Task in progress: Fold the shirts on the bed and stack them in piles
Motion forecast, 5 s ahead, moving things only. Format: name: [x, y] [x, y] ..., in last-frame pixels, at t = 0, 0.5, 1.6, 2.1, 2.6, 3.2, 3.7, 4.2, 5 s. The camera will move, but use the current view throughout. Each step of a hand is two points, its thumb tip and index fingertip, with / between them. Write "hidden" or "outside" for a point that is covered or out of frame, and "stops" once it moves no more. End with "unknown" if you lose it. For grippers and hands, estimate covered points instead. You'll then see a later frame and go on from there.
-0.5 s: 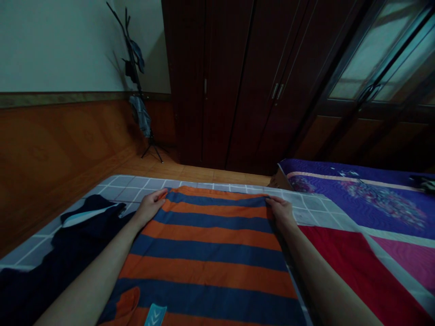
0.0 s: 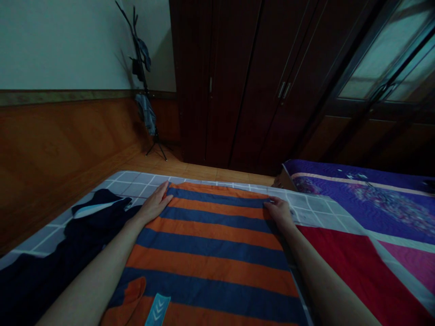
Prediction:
orange and blue striped T-shirt: [213, 261] [214, 260] [216, 270] [214, 273] [214, 272] [209, 282] [201, 294] [203, 289] [194, 285]
navy shirt with light blue trim: [73, 246] [73, 246] [73, 246] outside outside stops
left hand: [171, 196]/[168, 183] [168, 191]/[166, 195] [164, 226]/[170, 214] [121, 253]/[128, 239] [63, 310]/[63, 307] outside outside unknown
right hand: [265, 203]/[262, 198] [266, 201]/[268, 194] [250, 207]/[254, 196] unknown

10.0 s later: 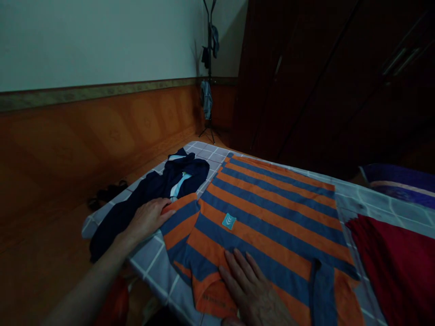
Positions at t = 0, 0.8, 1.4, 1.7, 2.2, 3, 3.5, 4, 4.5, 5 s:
left hand: [174, 209]/[172, 205] [197, 230]/[196, 231] [202, 252]/[202, 248] [205, 207]/[218, 204] [208, 203]/[209, 205] [200, 262]/[208, 243] [180, 250]/[190, 252] [211, 251]/[216, 221] [202, 264]/[211, 243] [176, 267]/[195, 271]

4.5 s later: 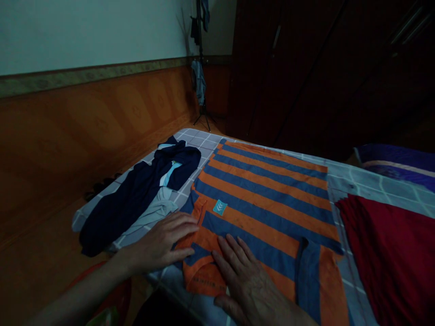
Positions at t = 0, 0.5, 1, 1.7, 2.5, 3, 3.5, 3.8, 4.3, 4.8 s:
orange and blue striped T-shirt: [254, 210] [254, 210] [254, 210] [252, 208] [254, 212] [252, 220] [249, 227] [249, 211] stops
left hand: [192, 250]/[200, 230] [166, 253]/[186, 256] [167, 246]/[188, 251] [170, 240]/[189, 248] [159, 226]/[176, 231] unknown

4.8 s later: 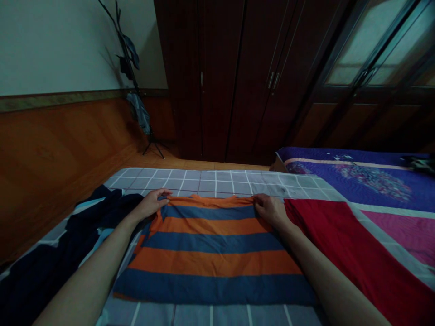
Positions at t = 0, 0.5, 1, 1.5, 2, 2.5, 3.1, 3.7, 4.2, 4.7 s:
orange and blue striped T-shirt: [214, 246] [219, 244] [222, 240] [219, 241] [218, 242] [218, 242] [216, 245] [211, 238] stops
left hand: [171, 200]/[173, 194] [151, 213]/[154, 207] [150, 232]/[148, 238] [143, 234]/[142, 241] [145, 241]/[147, 234] [154, 205]/[157, 206] [180, 226]/[183, 208] [215, 272]/[225, 241] [225, 263]/[230, 234] [203, 224]/[200, 205]
right hand: [257, 203]/[252, 198] [260, 199]/[260, 195] outside/[126, 321] outside [150, 305]/[145, 309] [152, 308]/[142, 311] [142, 322]/[144, 314] [264, 206]/[269, 207] [264, 203]/[266, 202] [202, 220]/[208, 203]

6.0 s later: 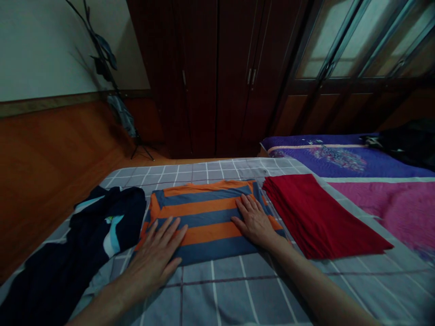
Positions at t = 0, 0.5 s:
left hand: [180, 257]/[188, 229] [202, 252]/[200, 222]
right hand: [232, 219]/[236, 202] [233, 237]/[234, 213]

